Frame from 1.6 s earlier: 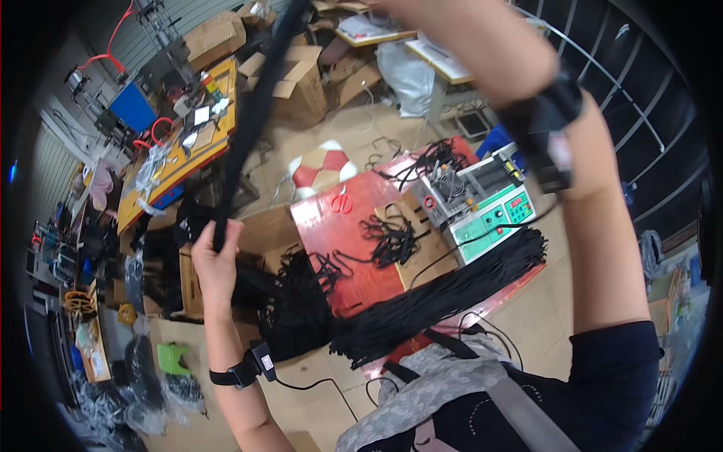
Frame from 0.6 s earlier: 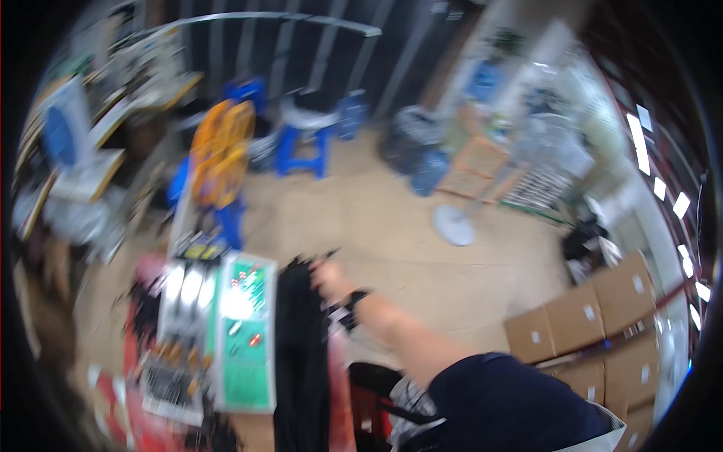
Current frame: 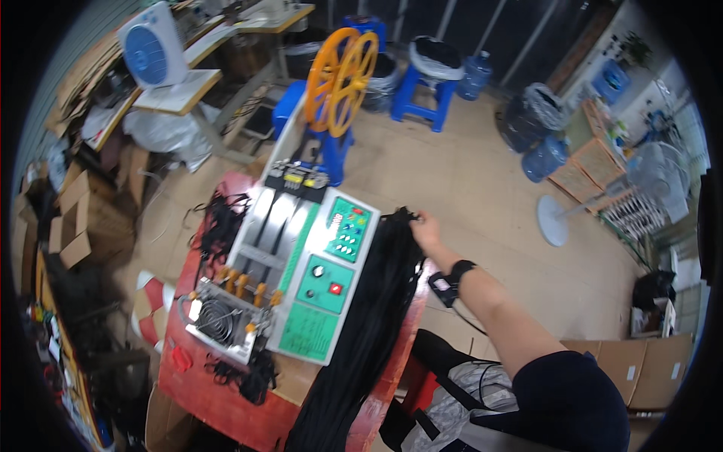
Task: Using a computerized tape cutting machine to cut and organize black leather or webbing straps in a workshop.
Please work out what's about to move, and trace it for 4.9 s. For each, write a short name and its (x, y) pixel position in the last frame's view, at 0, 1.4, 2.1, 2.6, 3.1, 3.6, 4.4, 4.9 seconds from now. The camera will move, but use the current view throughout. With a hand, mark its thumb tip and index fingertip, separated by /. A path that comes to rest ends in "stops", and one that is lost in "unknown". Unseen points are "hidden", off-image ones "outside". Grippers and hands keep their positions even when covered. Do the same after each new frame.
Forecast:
white pedestal fan: (650, 181) (650, 181) (646, 205) (622, 192) (620, 176) (614, 164) hidden hidden
left hand: outside (408, 333)/(402, 331) (489, 274)/(480, 279) (541, 333)/(531, 341) (549, 328)/(540, 334) (544, 336)/(534, 343) (488, 403)/(482, 401) outside
right hand: (411, 224)/(418, 215) (600, 248)/(597, 251) (591, 197)/(594, 198) (595, 201)/(593, 201) (582, 193)/(579, 195) (564, 197)/(560, 201) (496, 191)/(496, 196) (430, 209)/(421, 212)

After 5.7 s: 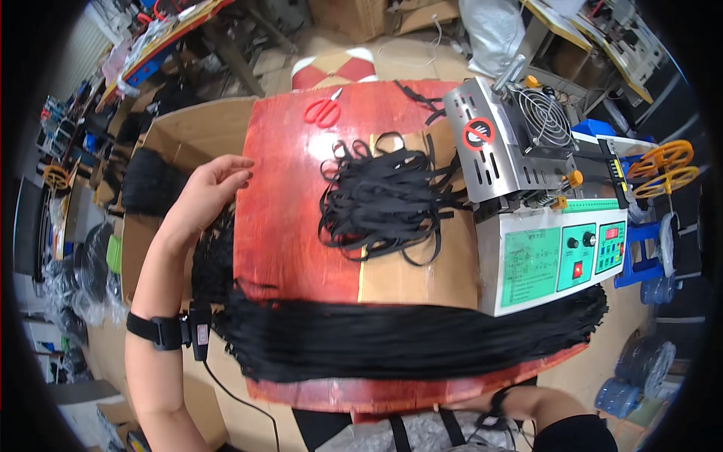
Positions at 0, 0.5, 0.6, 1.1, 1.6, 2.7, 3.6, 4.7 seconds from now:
bunch of black straps: (378, 201) (378, 201) (378, 201) (378, 201) (395, 197) (251, 210) (158, 257) (429, 244)
left hand: (248, 172)/(257, 165) (276, 137)/(278, 118) (271, 169)/(269, 140) (397, 233)/(369, 138) (445, 198)/(438, 125) (243, 185)/(245, 177) (99, 210)/(107, 198) (191, 263)/(189, 256)
right hand: (454, 395)/(449, 394) (427, 368)/(424, 364) (432, 368)/(429, 363) (498, 396)/(503, 385) (503, 394)/(507, 387) (504, 384)/(510, 374) (149, 277)/(150, 206) (672, 240)/(671, 236)

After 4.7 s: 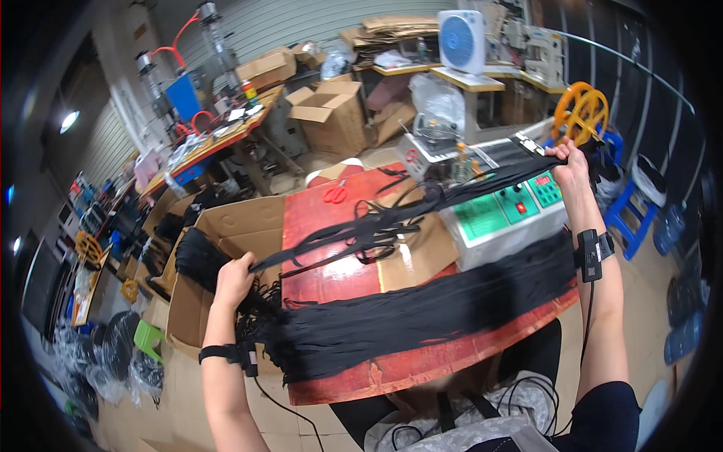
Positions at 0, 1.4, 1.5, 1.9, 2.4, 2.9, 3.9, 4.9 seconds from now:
bunch of black straps: (401, 211) (480, 290) (499, 289) (522, 260) (493, 279) (509, 281) (560, 189) (476, 281)
left hand: (253, 271)/(253, 265) (388, 310)/(380, 304) (453, 318)/(427, 316) (414, 288)/(412, 294) (300, 293)/(286, 298) (325, 299)/(320, 299) (422, 244)/(419, 238) (267, 323)/(268, 317)
right hand: (569, 138)/(563, 136) (617, 191)/(611, 192) (615, 189)/(609, 190) (611, 184)/(606, 187) (589, 198)/(585, 207) (596, 210)/(593, 211) (643, 134)/(639, 137) (591, 207)/(592, 217)

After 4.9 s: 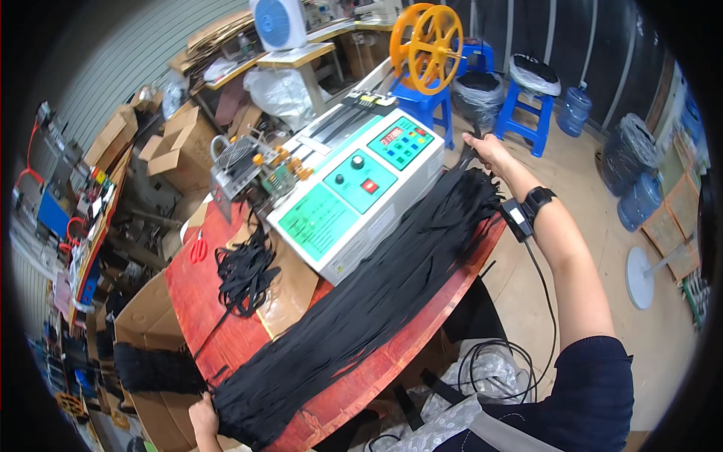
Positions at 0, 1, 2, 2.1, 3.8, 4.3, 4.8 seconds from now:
bunch of black straps: (245, 275) (245, 275) (245, 275) (245, 275) (213, 323) (178, 376) (172, 377)
left hand: (210, 407)/(208, 401) (177, 364)/(117, 323) (190, 415)/(192, 419) (192, 418)/(193, 422) (248, 310)/(243, 300) (151, 337)/(151, 339) (178, 344)/(162, 312)
right hand: (466, 137)/(472, 147) (291, 45)/(283, 56) (475, 121)/(482, 133) (473, 122)/(481, 134) (477, 316)/(475, 318) (455, 344)/(448, 348) (161, 336)/(166, 340)

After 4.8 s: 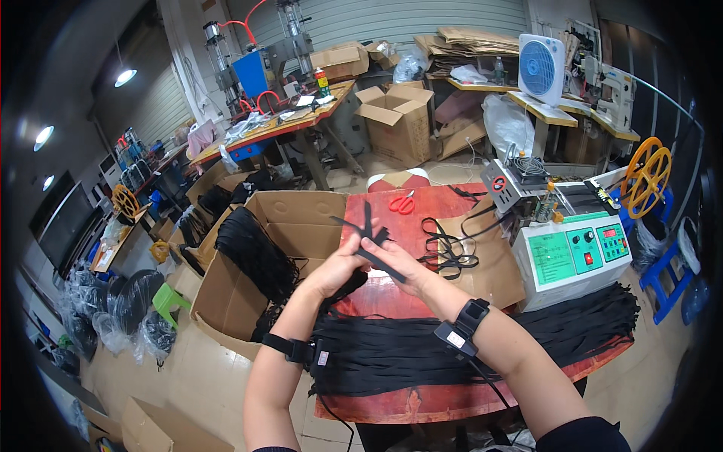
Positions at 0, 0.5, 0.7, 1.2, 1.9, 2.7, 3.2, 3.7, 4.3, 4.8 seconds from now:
bunch of black straps: (348, 280) (339, 284) (338, 283) (323, 285) (481, 250) (549, 344) (532, 334) hidden hidden hidden
left hand: (370, 259)/(376, 224) (338, 220)/(349, 212) (356, 213)/(368, 224) (360, 219)/(371, 215) (268, 259)/(271, 254) (269, 321)/(265, 323) (289, 334)/(294, 325) (302, 331)/(309, 321) (322, 305)/(319, 292) (356, 321)/(355, 312)
right hand: (365, 241)/(356, 247) (381, 217)/(364, 230) (374, 213)/(358, 224) (380, 162)/(369, 179) (670, 184)/(666, 183) (655, 279)/(650, 274) (643, 285)/(645, 287) (597, 350)/(606, 344) (596, 342)/(598, 353) (597, 339)/(596, 348)

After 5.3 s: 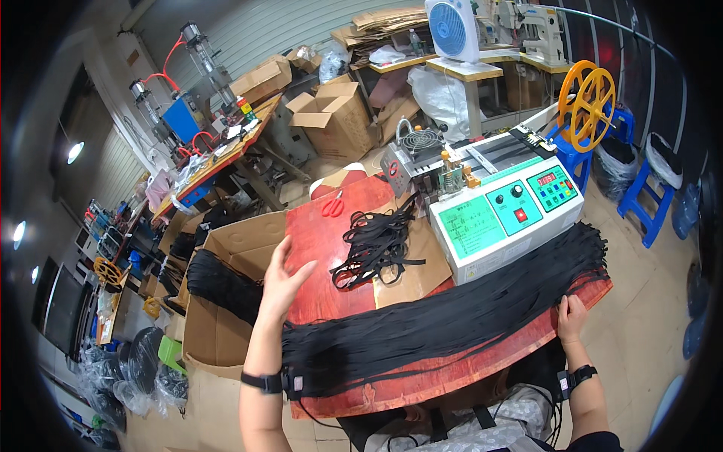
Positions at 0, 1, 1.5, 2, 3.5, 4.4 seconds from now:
bunch of black straps: (374, 245) (374, 245) (374, 245) (385, 243) (316, 281) (257, 292)
right hand: (566, 297)/(567, 307) (563, 299)/(564, 306) (564, 298)/(564, 306) (566, 300)/(566, 310) (569, 301)/(570, 311) (459, 261)/(452, 252)

